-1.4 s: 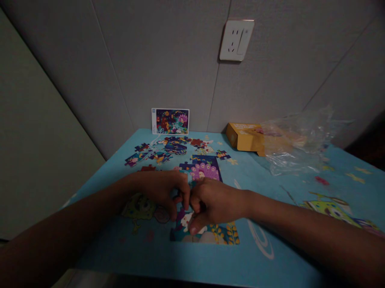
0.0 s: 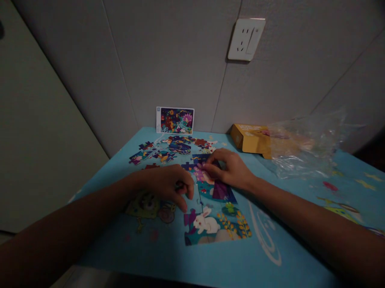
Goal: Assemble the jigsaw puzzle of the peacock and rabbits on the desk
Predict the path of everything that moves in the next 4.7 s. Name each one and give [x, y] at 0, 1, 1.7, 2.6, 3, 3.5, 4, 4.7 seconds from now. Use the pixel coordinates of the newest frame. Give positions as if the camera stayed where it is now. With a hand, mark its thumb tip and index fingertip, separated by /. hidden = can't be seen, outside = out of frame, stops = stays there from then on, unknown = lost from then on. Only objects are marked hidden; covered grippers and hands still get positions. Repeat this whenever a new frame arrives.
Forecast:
pink and teal puzzle piece: hidden hidden [164, 135] [197, 162] [198, 163] [199, 159] [209, 147] hidden
left hand: [192, 215]/[189, 200] [183, 164]/[182, 161] [163, 137]/[163, 139] [195, 172]/[198, 170] [194, 170]/[199, 154] [192, 167]/[195, 150] [176, 155]/[170, 145] [171, 159]/[166, 155]
right hand: [203, 167]/[206, 169] [204, 166]/[207, 162] [204, 167]/[203, 157] [203, 172]/[200, 154] [202, 172]/[200, 154] [202, 169]/[203, 161] [209, 161]/[210, 157] [206, 164]/[208, 158]

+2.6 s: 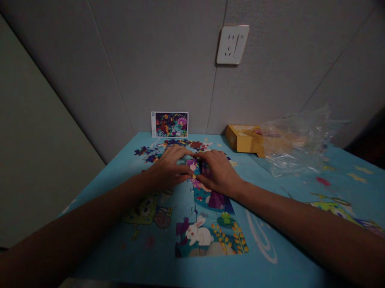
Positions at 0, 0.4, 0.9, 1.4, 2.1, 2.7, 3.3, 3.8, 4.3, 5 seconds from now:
pink and teal puzzle piece: [192, 164] [193, 165] [194, 162] [203, 149] hidden hidden hidden hidden hidden hidden
light blue puzzle piece: hidden hidden hidden hidden hidden hidden [162, 147] [185, 150] [205, 150] hidden
left hand: [190, 175]/[193, 173] [189, 173]/[193, 157] [187, 169]/[189, 152] [172, 158]/[166, 148] [167, 163]/[162, 159] [165, 160]/[163, 158] [161, 148]/[159, 150] [174, 147]/[175, 146] [176, 159]/[175, 149] [175, 156]/[175, 156]
right hand: [198, 174]/[194, 157] [197, 174]/[194, 156] [197, 171]/[198, 163] [204, 163]/[206, 159] [202, 166]/[204, 160] [202, 164]/[205, 159] [208, 163]/[204, 153] [202, 168]/[193, 151] [207, 161]/[207, 149] [205, 159]/[203, 157]

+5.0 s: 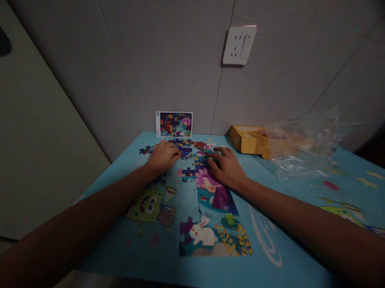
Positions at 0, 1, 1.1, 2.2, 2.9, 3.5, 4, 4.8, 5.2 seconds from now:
dark teal puzzle piece: hidden [183, 148] [182, 146] [212, 150] hidden hidden hidden hidden hidden
navy blue puzzle piece: hidden hidden hidden hidden [170, 147] [193, 154] [209, 152] hidden hidden
left hand: [179, 155]/[179, 156] [176, 147]/[178, 147] [173, 144]/[175, 143] [174, 154]/[173, 144] [169, 149]/[166, 142] [183, 155]/[185, 145] [172, 153]/[172, 152] [180, 156]/[182, 150] [180, 158]/[179, 149]
right hand: [209, 159]/[207, 157] [208, 162]/[205, 158] [207, 164]/[203, 152] [206, 162]/[207, 156] [203, 166]/[199, 154] [202, 170]/[200, 152] [205, 165]/[205, 158] [204, 166]/[202, 160] [204, 166]/[201, 160]

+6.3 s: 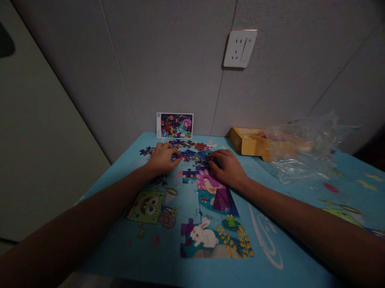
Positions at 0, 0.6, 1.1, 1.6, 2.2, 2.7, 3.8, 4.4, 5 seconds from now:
assembled peacock and rabbit puzzle section: [217, 211] [217, 211] [217, 211] [217, 211] [217, 211] [217, 211] [217, 212] [220, 225] [220, 225]
red-brown puzzle piece: [200, 146] [199, 146] [197, 141] [181, 157] [181, 157] hidden hidden hidden hidden
dark blue puzzle piece with yellow streaks: hidden hidden hidden hidden [189, 146] [195, 153] [200, 161] [199, 162] [195, 165]
left hand: [181, 159]/[179, 156] [178, 159]/[179, 156] [181, 161]/[184, 141] [179, 163]/[182, 156] [177, 164]/[182, 156] [188, 164]/[194, 151] [190, 185]/[196, 165] [195, 182]/[200, 170] [189, 165]/[197, 158]
right hand: [210, 162]/[207, 159] [196, 150]/[204, 147] [197, 140]/[200, 145] [196, 139]/[194, 138] [189, 147]/[188, 142] [196, 155]/[193, 149] [207, 158]/[203, 154] [204, 162]/[199, 158] [200, 168]/[193, 159]

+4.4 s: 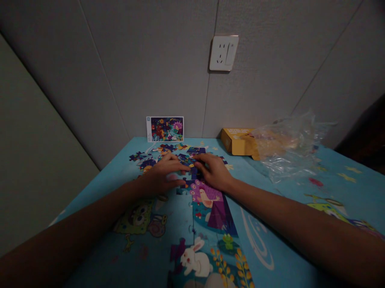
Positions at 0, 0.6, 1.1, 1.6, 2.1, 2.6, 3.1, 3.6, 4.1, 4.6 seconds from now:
dark blue puzzle piece with yellow streaks: [190, 165] [186, 168] [184, 170] [185, 170] [184, 171] [186, 172] stops
left hand: [186, 186]/[190, 173] [180, 169]/[187, 161] [179, 171]/[183, 165] [180, 173]/[182, 166] [179, 175]/[180, 170] [177, 174]/[185, 179] [175, 175]/[186, 182] [175, 176]/[187, 183] [176, 176]/[188, 182] [176, 174]/[186, 179]
right hand: [196, 164]/[190, 160] [191, 171]/[184, 162] [190, 171]/[184, 165] [190, 171]/[184, 166] [190, 172]/[185, 169] [192, 172]/[185, 169] [197, 168]/[190, 167] [197, 172]/[189, 173] stops

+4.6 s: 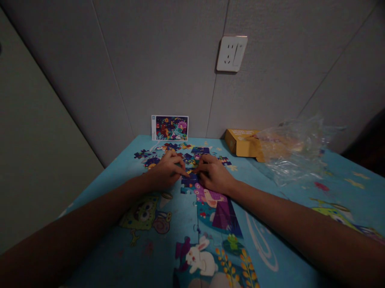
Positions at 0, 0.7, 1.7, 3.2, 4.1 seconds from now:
left hand: [180, 173]/[189, 178] [180, 174]/[191, 181] [189, 194]/[197, 189] [188, 190]/[198, 189] [188, 184]/[188, 183]
right hand: [201, 173]/[193, 175] [202, 176]/[201, 183] [217, 182]/[216, 182] [207, 174]/[208, 176] [208, 172]/[212, 176]

